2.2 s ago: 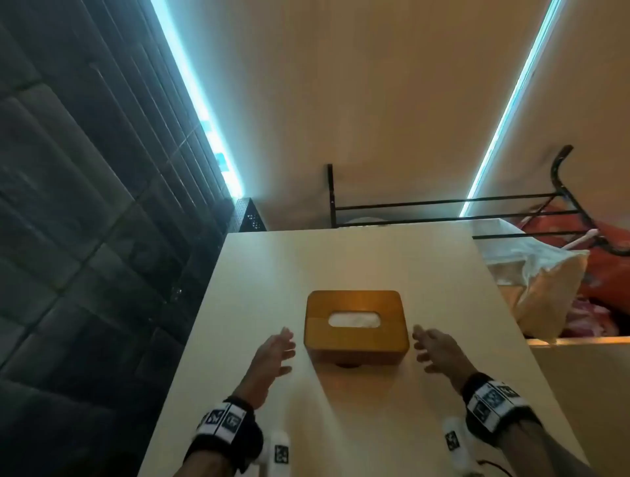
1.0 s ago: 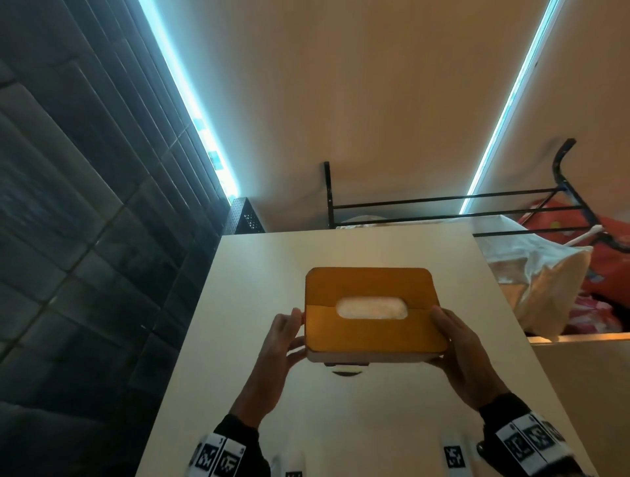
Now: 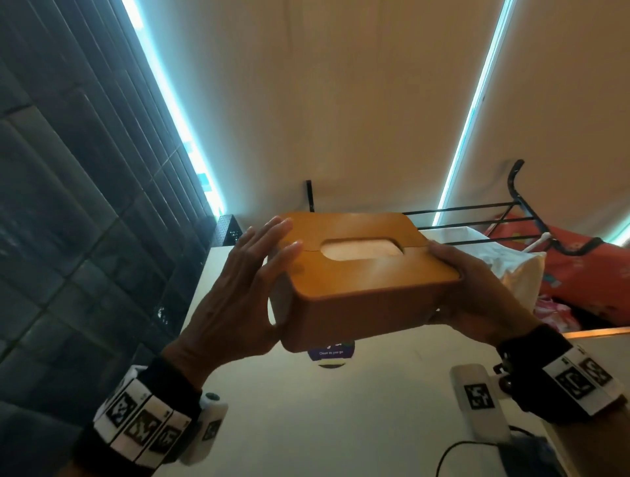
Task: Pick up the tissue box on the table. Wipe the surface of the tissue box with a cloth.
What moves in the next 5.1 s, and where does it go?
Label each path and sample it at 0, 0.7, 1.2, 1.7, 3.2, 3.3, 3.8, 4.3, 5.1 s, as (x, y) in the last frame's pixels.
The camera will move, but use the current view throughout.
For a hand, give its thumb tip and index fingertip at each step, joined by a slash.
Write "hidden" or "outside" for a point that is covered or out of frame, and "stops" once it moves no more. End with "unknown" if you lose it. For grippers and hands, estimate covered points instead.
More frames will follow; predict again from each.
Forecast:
orange-brown tissue box: (360, 278) (357, 274) (346, 287) (340, 268) (369, 233) (378, 221) (367, 219) (358, 229) (344, 239)
dark grey cloth: (527, 458) (527, 458) (545, 427) (573, 380) (569, 243) (429, 296) (471, 283) (426, 276) (474, 213)
left hand: (312, 324)/(297, 240) (315, 324)/(264, 248) (307, 340)/(258, 264) (306, 324)/(255, 243) (340, 295)/(271, 214) (342, 284)/(276, 211) (337, 287)/(268, 206) (338, 286)/(270, 219) (326, 305)/(266, 224)
right hand: (429, 246)/(413, 251) (480, 403)/(500, 421) unknown

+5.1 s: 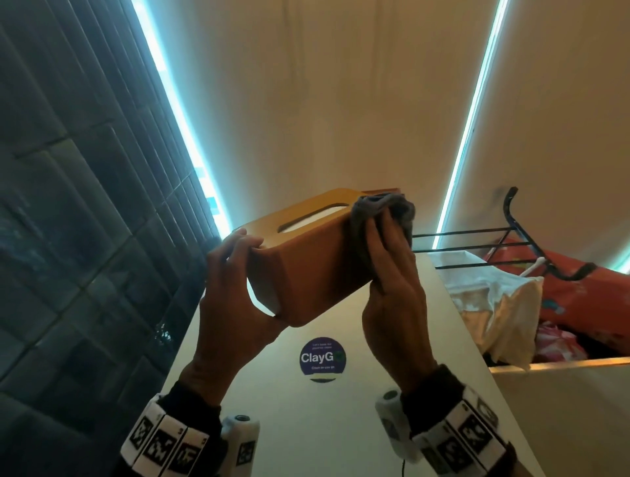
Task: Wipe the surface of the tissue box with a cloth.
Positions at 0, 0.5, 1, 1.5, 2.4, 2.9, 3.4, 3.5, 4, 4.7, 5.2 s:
orange-brown tissue box: (323, 253) (315, 249) (318, 266) (336, 269) (335, 274) (329, 279) (327, 280) (325, 275) (303, 242) (299, 229) (292, 234)
dark grey cloth: (380, 224) (395, 252) (365, 312) (391, 323) (373, 346) hidden hidden hidden (393, 228) (338, 265) (354, 281)
left hand: (305, 310)/(256, 239) (302, 308)/(255, 240) (322, 313)/(295, 264) (312, 316)/(292, 244) (318, 313)/(284, 193) (234, 226)/(295, 263) (273, 241)/(299, 260) (271, 241)/(297, 255) (255, 221)/(280, 235) (248, 204)/(279, 222) (239, 214)/(266, 233)
right hand: (380, 274)/(373, 220) (384, 287)/(391, 245) (384, 250)/(353, 248) (393, 240)/(352, 245) (389, 224)/(340, 251) (371, 225)/(335, 250) (375, 223)/(341, 257) (369, 230)/(352, 262) (388, 275)/(393, 231) (353, 316)/(348, 265) (356, 314)/(363, 268)

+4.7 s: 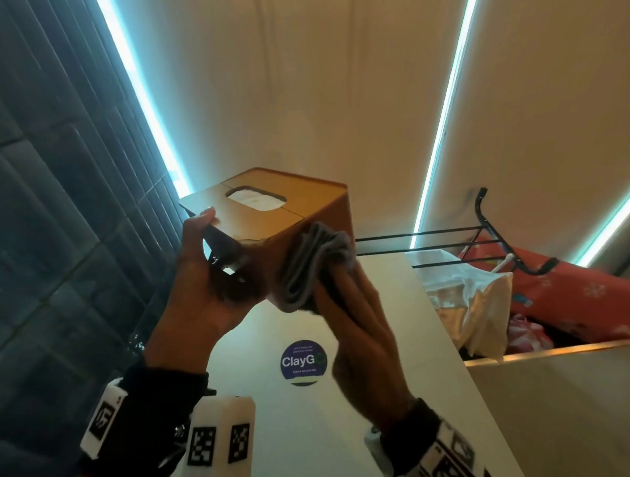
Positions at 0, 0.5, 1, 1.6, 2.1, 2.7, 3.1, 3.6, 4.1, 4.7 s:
orange-brown tissue box: (273, 232) (266, 237) (266, 237) (269, 235) (256, 238) (257, 241) (287, 270) (273, 255) (285, 241) (274, 241)
dark grey cloth: (313, 268) (329, 283) (342, 257) (337, 219) (327, 317) (330, 304) (378, 310) (385, 263) (275, 276) (298, 260)
left hand: (219, 208)/(252, 225) (210, 218)/(239, 237) (212, 220)/(241, 241) (214, 219)/(247, 240) (207, 227)/(234, 238) (225, 242)/(226, 243) (153, 223)/(228, 245) (190, 244)/(230, 248) (211, 237)/(252, 248) (193, 236)/(232, 244)
right hand: (329, 318)/(322, 268) (332, 316)/(337, 270) (343, 288)/(347, 244) (342, 265)/(346, 222) (345, 286)/(328, 273) (343, 225)/(311, 227) (368, 212)/(328, 239) (394, 244)/(383, 231) (290, 324)/(268, 278) (308, 304)/(300, 257)

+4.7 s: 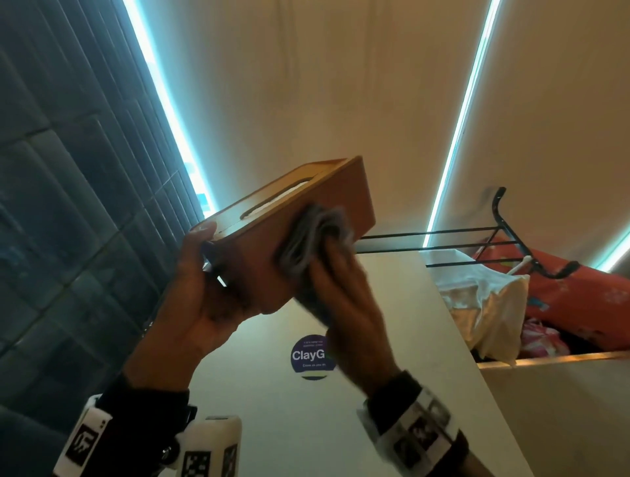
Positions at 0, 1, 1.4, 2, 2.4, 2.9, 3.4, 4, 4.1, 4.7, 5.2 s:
orange-brown tissue box: (291, 234) (294, 241) (303, 231) (291, 238) (289, 238) (315, 260) (309, 264) (290, 236) (285, 235) (285, 244) (284, 243)
dark grey cloth: (315, 254) (340, 232) (287, 264) (346, 261) (332, 296) (358, 323) (360, 319) (321, 266) (321, 262) (362, 235) (358, 234)
left hand: (214, 226)/(249, 237) (224, 232)/(260, 242) (230, 226)/(269, 238) (227, 233)/(257, 241) (257, 242)/(241, 244) (236, 249)/(267, 259) (266, 246)/(283, 255) (255, 227)/(280, 233) (254, 226)/(277, 231) (256, 237)/(270, 246) (256, 238)/(273, 249)
right hand: (324, 298)/(318, 251) (344, 283)/(341, 230) (314, 314)/(291, 266) (344, 282)/(352, 240) (350, 224)/(327, 227) (366, 225)/(333, 233) (366, 228)/(331, 242) (316, 315)/(310, 267) (324, 307)/(316, 262) (353, 276)/(359, 232) (349, 278)/(356, 235)

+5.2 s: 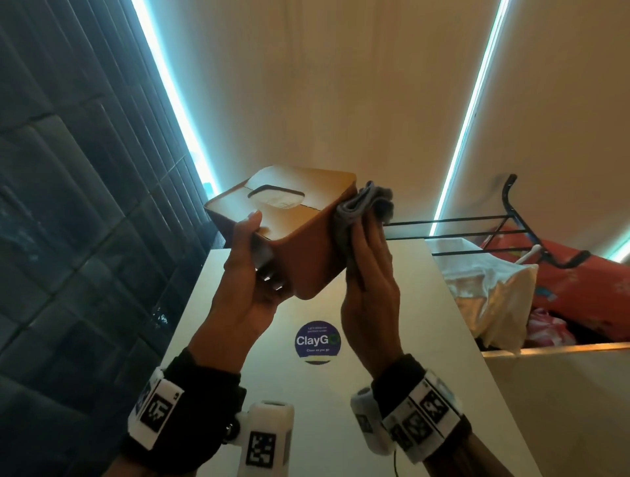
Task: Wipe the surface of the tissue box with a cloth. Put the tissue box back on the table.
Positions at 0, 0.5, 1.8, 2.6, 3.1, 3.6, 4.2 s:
orange-brown tissue box: (286, 226) (287, 228) (299, 283) (297, 293) (312, 298) (313, 310) (315, 313)
dark grey cloth: (361, 216) (351, 219) (492, 457) (469, 448) (453, 442) stops
left hand: (259, 221)/(275, 232) (260, 225)/(275, 233) (281, 281)/(275, 283) (292, 311)/(260, 306) (259, 295)/(272, 299) (268, 315)/(280, 312) (270, 324)/(282, 321)
right hand: (353, 262)/(360, 218) (347, 265)/(352, 222) (450, 462)/(467, 444) (332, 305)/(335, 301) (349, 296)/(344, 299) (352, 302)/(343, 309) (353, 305)/(347, 311)

